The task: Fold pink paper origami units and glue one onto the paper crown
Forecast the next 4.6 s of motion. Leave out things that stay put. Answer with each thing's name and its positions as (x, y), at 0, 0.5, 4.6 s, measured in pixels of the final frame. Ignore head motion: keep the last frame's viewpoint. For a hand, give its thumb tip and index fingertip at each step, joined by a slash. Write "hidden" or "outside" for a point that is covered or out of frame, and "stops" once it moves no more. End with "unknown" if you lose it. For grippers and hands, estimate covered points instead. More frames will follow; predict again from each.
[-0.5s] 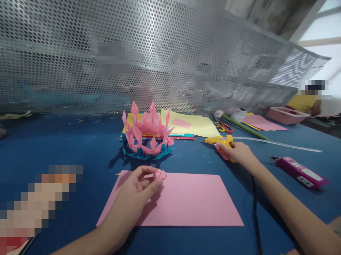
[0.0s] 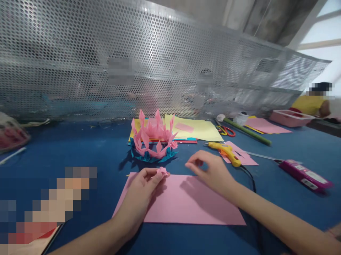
small pink origami flower: (164, 173) (159, 170) (172, 191)
right hand: (185, 163)/(187, 165) (163, 174)/(166, 174) (178, 192)/(180, 204)

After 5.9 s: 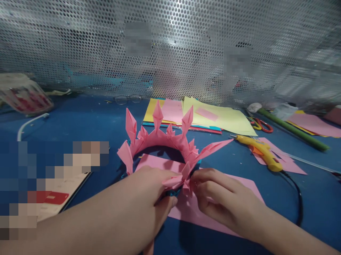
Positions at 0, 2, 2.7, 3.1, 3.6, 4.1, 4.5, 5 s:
right hand: (200, 190)/(194, 200) (193, 193)/(184, 190) (192, 189)/(185, 187) (194, 187)/(185, 186) (195, 188)/(186, 185) (192, 186)/(186, 187) (196, 182)/(187, 189) (197, 189)/(189, 194)

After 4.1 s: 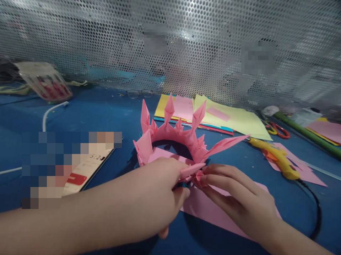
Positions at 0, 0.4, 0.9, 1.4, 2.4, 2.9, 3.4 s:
left hand: (188, 184)/(190, 197) (191, 183)/(192, 200) (192, 189)/(193, 189) (192, 186)/(193, 198) (188, 189)/(192, 186) (189, 187)/(190, 186) (190, 187)/(190, 191)
right hand: (206, 182)/(200, 182) (210, 178)/(201, 184) (209, 186)/(202, 190) (209, 187)/(198, 182) (210, 183)/(196, 185) (210, 183)/(197, 186) (213, 184)/(206, 192)

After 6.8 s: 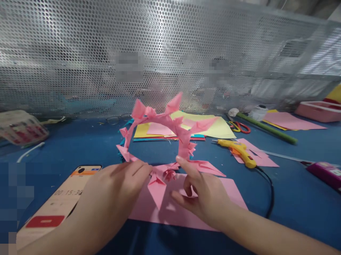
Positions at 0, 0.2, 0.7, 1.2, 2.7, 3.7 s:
small pink origami flower: (170, 175) (173, 181) (172, 185) (173, 185) hidden hidden
pink and blue paper crown: (157, 145) (159, 149) (162, 152) (162, 154) (133, 140) (138, 139)
left hand: (122, 180)/(144, 183) (125, 183)/(146, 184) (124, 186)/(148, 182) (128, 192)/(152, 183) (141, 152)/(142, 150) (137, 154)/(144, 150)
right hand: (177, 184)/(173, 161) (179, 181)/(172, 163) (174, 186)/(172, 177) (175, 186)/(173, 181) (171, 189)/(164, 178) (164, 231)/(161, 173)

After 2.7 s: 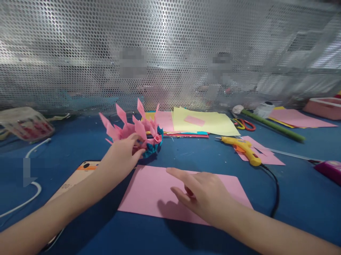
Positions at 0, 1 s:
right hand: (174, 185)/(167, 174) (167, 225)/(164, 169)

